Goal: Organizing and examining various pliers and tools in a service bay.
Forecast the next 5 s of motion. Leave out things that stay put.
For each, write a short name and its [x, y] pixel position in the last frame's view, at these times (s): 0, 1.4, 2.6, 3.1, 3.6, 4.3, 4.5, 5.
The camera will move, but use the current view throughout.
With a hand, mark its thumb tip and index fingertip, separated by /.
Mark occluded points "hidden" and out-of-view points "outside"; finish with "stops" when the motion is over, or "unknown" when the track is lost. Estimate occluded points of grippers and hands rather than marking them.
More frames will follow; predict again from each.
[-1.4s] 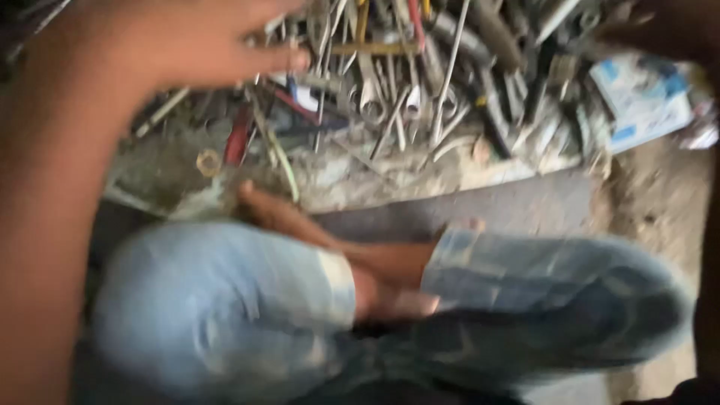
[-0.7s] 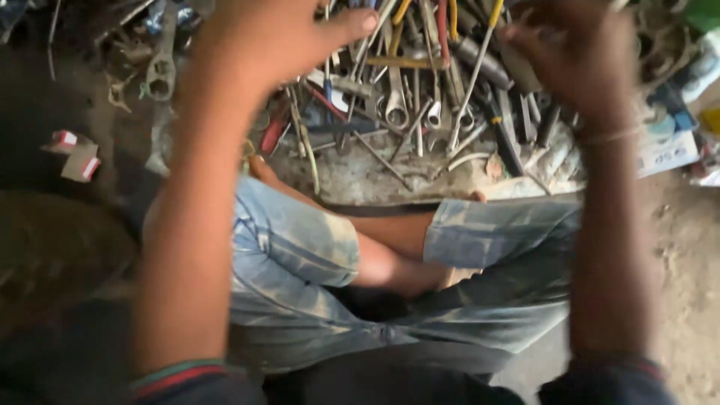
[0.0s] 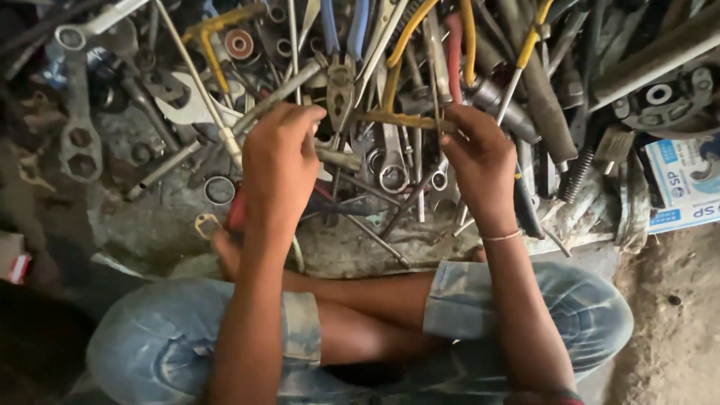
thin metal rod tool: [435, 96] [437, 99] [477, 107] [516, 93] [540, 87] [504, 58] [495, 51] [400, 144]
long yellow-handled screwdriver: [512, 84] [512, 84] [512, 84] [512, 84] [512, 84] [512, 84] [535, 27] [413, 5]
left hand: [309, 130]/[318, 111] [316, 118]/[315, 103] [310, 115]/[308, 103] [311, 117]/[308, 103] [306, 118]/[303, 104] [313, 109]/[301, 77] [326, 118]/[321, 83] [344, 177]/[354, 187]
right hand: [440, 144]/[449, 113] [446, 142]/[451, 130] [528, 117]/[510, 135] [518, 141]/[496, 154] [547, 122]/[536, 128] [483, 147]/[490, 149] [495, 133]/[496, 135] [341, 227]/[341, 219]

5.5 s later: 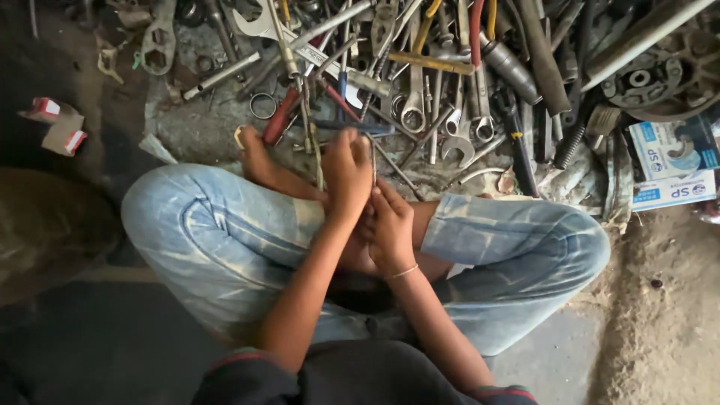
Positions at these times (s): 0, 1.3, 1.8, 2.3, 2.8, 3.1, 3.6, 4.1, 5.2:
thin metal rod tool: [372, 163] [372, 167] [373, 164] [377, 172] [380, 180] [370, 175] [375, 162] [379, 156] [374, 152]
left hand: [373, 142]/[370, 143] [359, 135]/[375, 128] [361, 138]/[378, 126] [371, 154]/[389, 142] [371, 150]/[381, 137] [382, 139]/[387, 123] [381, 137]/[391, 123] [380, 137]/[390, 123] [374, 132]/[385, 120]
right hand: [375, 191]/[367, 178] [375, 191]/[367, 176] [374, 188]/[366, 173] [378, 164]/[369, 162] [378, 201]/[369, 192] [371, 197]/[373, 172] [372, 189]/[375, 163] [376, 181]/[380, 156] [369, 177]/[374, 151]

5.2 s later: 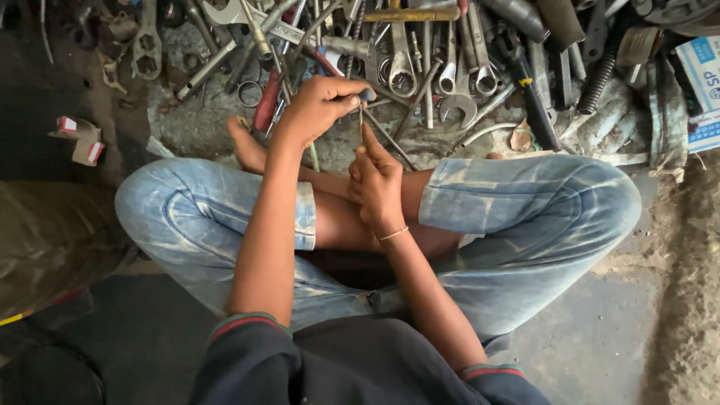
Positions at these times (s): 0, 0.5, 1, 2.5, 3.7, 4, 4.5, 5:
thin metal rod tool: [361, 124] [361, 124] [359, 128] [366, 139] [376, 133] [457, 38] [485, 38] [468, 62]
left hand: [358, 102]/[369, 88] [359, 101]/[369, 87] [360, 99]/[368, 83] [366, 102]/[374, 87] [370, 94]/[377, 81] [378, 95]/[384, 82] [379, 82]/[382, 65] [384, 64]/[369, 38]
right hand: [358, 151]/[362, 123] [358, 148]/[361, 120] [356, 156]/[359, 128] [370, 159]/[370, 133] [376, 151]/[381, 119] [450, 77]/[455, 43] [470, 70]/[476, 38] [472, 63]/[468, 35]

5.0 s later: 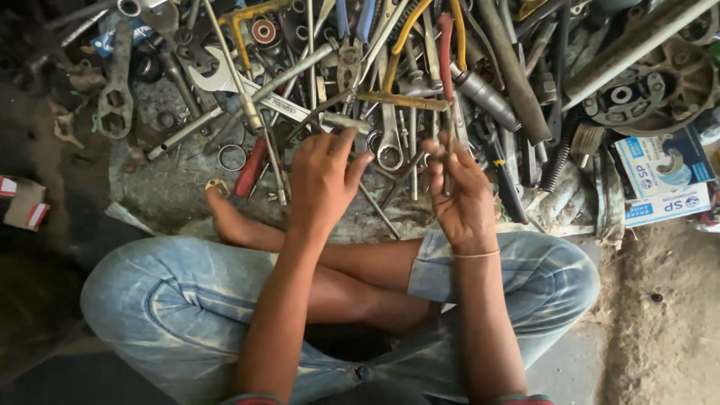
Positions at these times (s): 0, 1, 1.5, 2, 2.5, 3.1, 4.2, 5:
yellow-handled pliers: [436, 23] [436, 23] [436, 23] [426, 11] [438, 49] [399, 197] [381, 208] [376, 193]
flat blue blade: [354, 163] [354, 163] [354, 163] [354, 163] [354, 163] [354, 163] [354, 163] [337, 134]
left hand: [370, 157]/[356, 133] [366, 148]/[349, 115] [362, 143]/[343, 111] [362, 144]/[346, 115] [361, 144]/[349, 118] [365, 142]/[356, 133] [317, 134]/[310, 129] [287, 122]/[272, 108]
right hand: [453, 161]/[448, 133] [456, 73]/[457, 55] [435, 71]/[455, 24] [418, 18]/outside [425, 60]/[469, 47] [437, 208]/[402, 161] [395, 229]/[379, 181] [377, 219]/[379, 157]

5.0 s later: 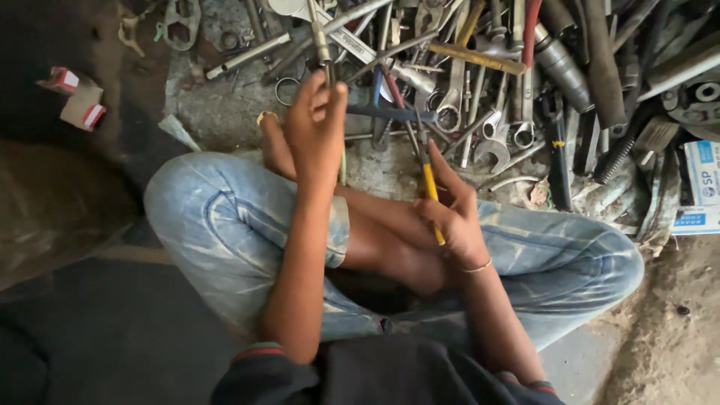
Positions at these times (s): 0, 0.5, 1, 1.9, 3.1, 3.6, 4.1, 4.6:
yellow-handled pliers: [430, 182] [456, 171] [488, 85] [359, 178] [413, 208] [446, 208] [581, 104] [588, 77]
flat blue blade: [389, 114] [402, 108] [432, 44] [396, 59] stops
pale green tube: [343, 163] [343, 163] [343, 163] [343, 163] [439, 134] [429, 154] [477, 101] [536, 82]
left hand: [346, 94]/[330, 78] [311, 83]/[303, 70] [308, 84]/[298, 69] [291, 71]/[289, 58] [405, 141]/[413, 126] [392, 115]/[393, 111] [374, 108]/[376, 103] [371, 108]/[360, 89]
right hand: [421, 209]/[433, 145] [445, 199]/[456, 136] [475, 113]/[491, 44] [356, 199]/[358, 157] [421, 239]/[415, 189] [437, 231]/[444, 181] [574, 121]/[559, 83] [581, 82]/[589, 44]

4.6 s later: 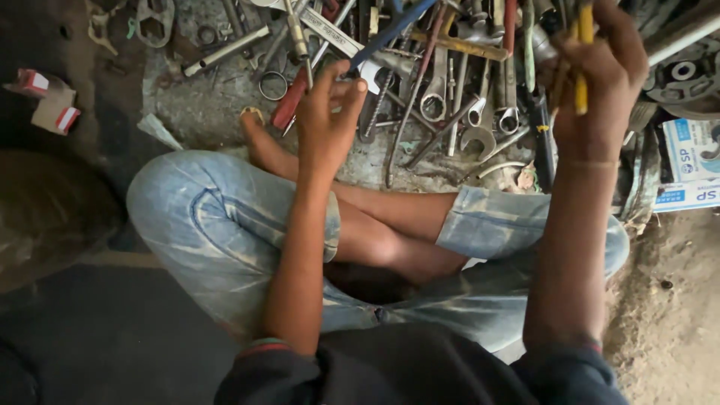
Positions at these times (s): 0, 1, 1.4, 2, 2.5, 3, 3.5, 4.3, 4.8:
yellow-handled pliers: [579, 45] [539, 95] [602, 96] [546, 141] [572, 102] [523, 127] [499, 126] [543, 101] [525, 130]
left hand: [361, 86]/[350, 68] [366, 85]/[338, 53] [363, 88]/[329, 51] stops
right hand: [573, 49]/[580, 11] [541, 86]/[540, 72] [595, 103]/[611, 73] [535, 151]/[552, 121] [558, 112]/[579, 80] [520, 140]/[529, 108] [499, 134]/[500, 107] [542, 98]/[556, 71] [520, 132]/[530, 106]

